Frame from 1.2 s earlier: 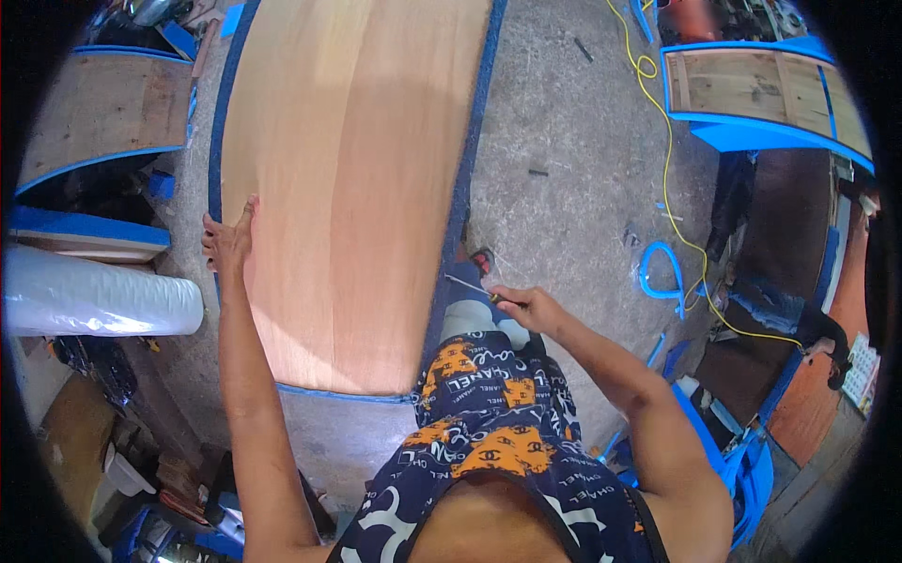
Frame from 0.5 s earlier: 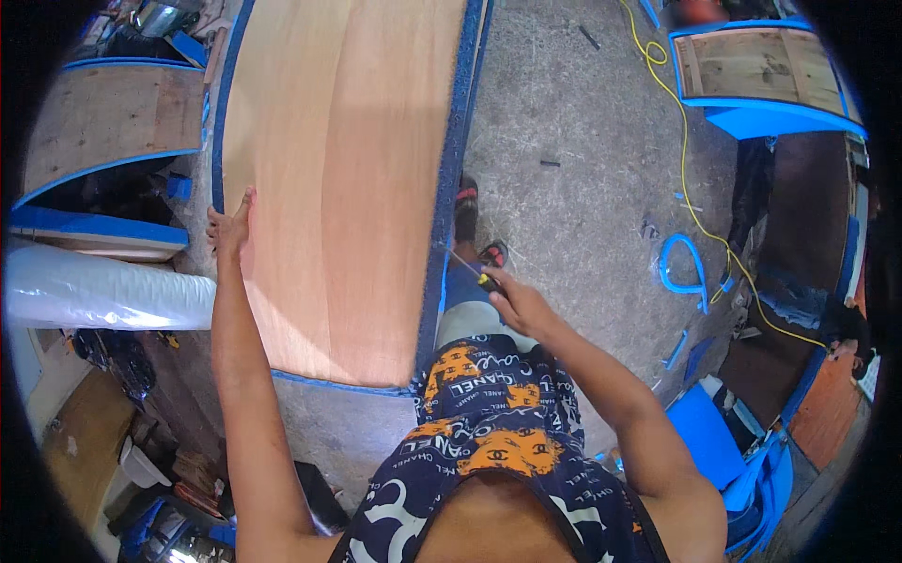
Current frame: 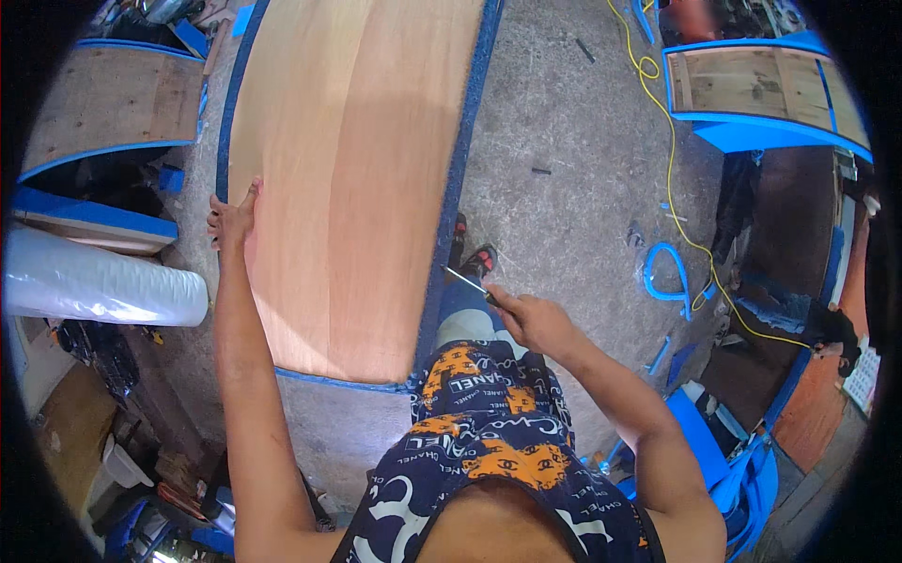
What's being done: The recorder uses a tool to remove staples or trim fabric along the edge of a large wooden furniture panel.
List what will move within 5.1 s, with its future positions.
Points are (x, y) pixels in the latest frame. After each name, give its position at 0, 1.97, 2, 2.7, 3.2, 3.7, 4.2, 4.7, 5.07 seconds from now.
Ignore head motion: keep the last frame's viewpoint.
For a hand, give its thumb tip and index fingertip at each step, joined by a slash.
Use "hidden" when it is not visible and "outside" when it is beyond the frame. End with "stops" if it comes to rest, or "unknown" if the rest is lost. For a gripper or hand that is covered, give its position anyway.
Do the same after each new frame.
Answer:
screwdriver with black and yellow handle: (485, 291) (479, 307) (479, 307) (480, 303) (446, 276) (480, 302) (484, 298) (497, 285) (537, 285)
large plywood panel with dark blue fabric edging: (352, 155) (350, 160) (350, 160) (351, 157) (349, 170) (348, 164) (347, 166) (339, 170) (344, 198)
left hand: (259, 182)/(208, 199) (258, 239)/(208, 250) (258, 238)/(208, 249) (262, 235)/(213, 246) (255, 238)/(208, 250) (255, 238)/(209, 247) (257, 237)/(210, 249) (267, 236)/(222, 246) (301, 231)/(244, 218)
right hand: (504, 316)/(493, 287) (494, 329)/(489, 298) (494, 328)/(489, 298) (487, 312)/(480, 288) (472, 294)/(464, 282) (487, 314)/(492, 312) (497, 311)/(500, 302) (499, 298)/(500, 294) (536, 311)/(542, 303)

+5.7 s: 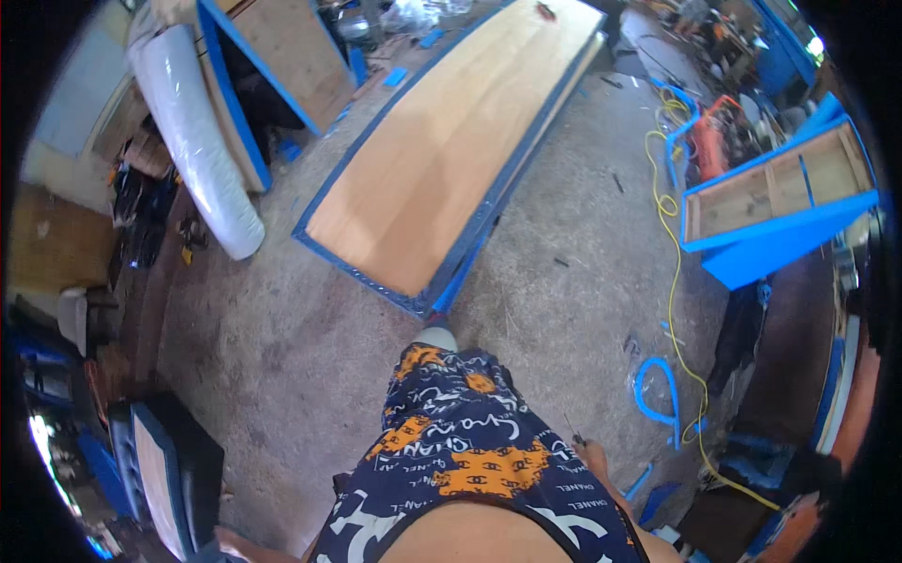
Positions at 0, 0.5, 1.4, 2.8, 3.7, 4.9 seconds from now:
screwdriver with black and yellow handle: (578, 441) (498, 327) (480, 279) (493, 259) (489, 279) (492, 265)
large plywood panel with dark blue fabric edging: (444, 148) (444, 148) (444, 148) (439, 166) stops
left hand: (264, 462)/(265, 465) (344, 425)/(347, 421) (373, 210)/(356, 191) (353, 194)/(324, 180) stops
right hand: (573, 440)/(581, 443) (500, 343)/(510, 340) (483, 294)/(492, 282) (504, 273)/(499, 258) (493, 289)/(494, 279) (503, 281)/(496, 262)

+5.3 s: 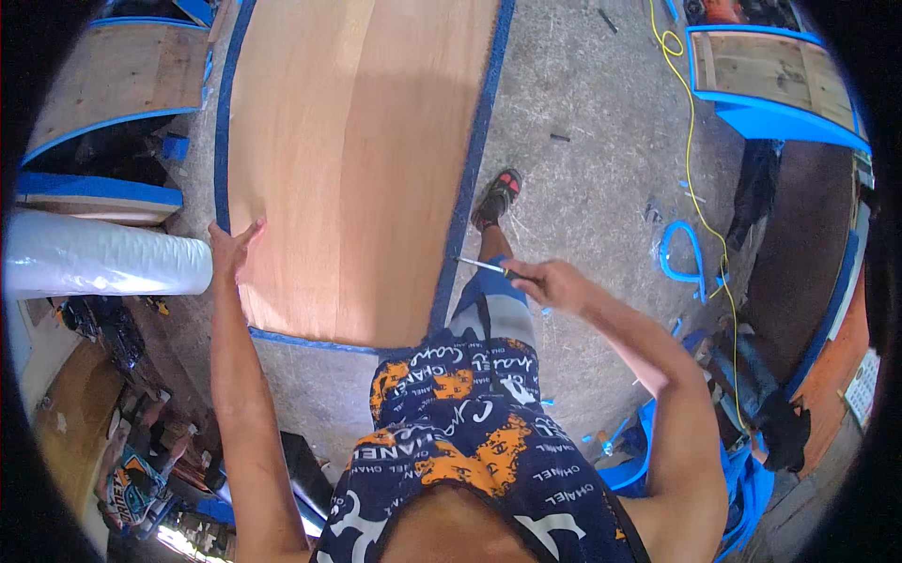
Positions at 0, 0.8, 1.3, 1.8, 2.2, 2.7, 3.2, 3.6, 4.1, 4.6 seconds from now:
screwdriver with black and yellow handle: (503, 270) (489, 241) (504, 304) (498, 300) (494, 282) (493, 268) (490, 306) (492, 312) (493, 305) (478, 285)
large plywood panel with dark blue fabric edging: (358, 138) (354, 115) (364, 146) (359, 147) (358, 151) (359, 159) (358, 151) (359, 148) (359, 154) (356, 162)
right hand: (516, 286)/(501, 264) (480, 248)/(477, 230) (516, 327)/(518, 292) (518, 320)/(505, 293) (511, 295)/(500, 276) (505, 275)/(494, 258) (516, 322)/(497, 298) (517, 333)/(499, 307) (509, 316)/(500, 298) (492, 293)/(481, 274)

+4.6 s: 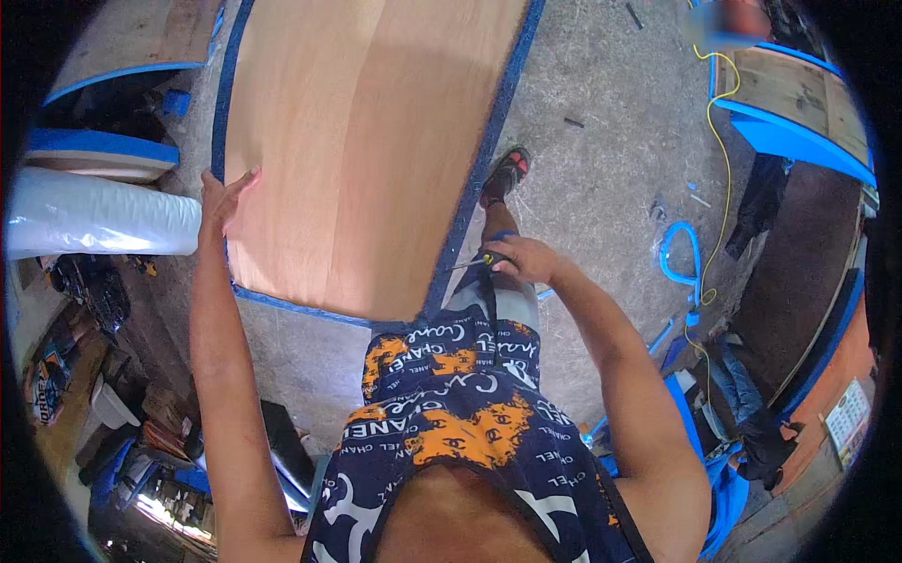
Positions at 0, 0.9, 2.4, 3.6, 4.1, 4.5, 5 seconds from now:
screwdriver with black and yellow handle: (483, 259) (496, 292) (498, 282) (493, 298) (497, 298) (497, 291) (485, 296)
left hand: (256, 170)/(210, 171) (263, 164)/(212, 166) (260, 168)/(208, 169) (252, 213)/(215, 207) (251, 218)/(229, 215) (251, 220)/(231, 221) (247, 226)/(229, 225)
right hand: (498, 269)/(487, 249) (523, 314)/(505, 286) (520, 297)/(505, 273) (518, 321)/(500, 293) (520, 321)/(502, 293) (505, 303)/(494, 277) (493, 309)/(503, 303)

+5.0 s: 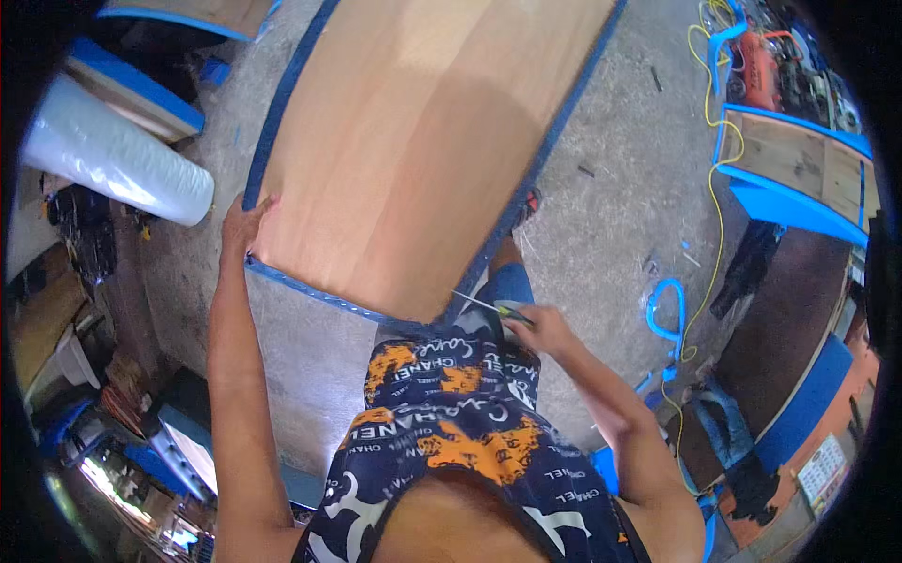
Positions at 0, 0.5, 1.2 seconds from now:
screwdriver with black and yellow handle: (498, 310) (514, 309) (515, 297)
right hand: (505, 322)/(513, 320) (531, 328)/(529, 308) (521, 311)/(524, 298)

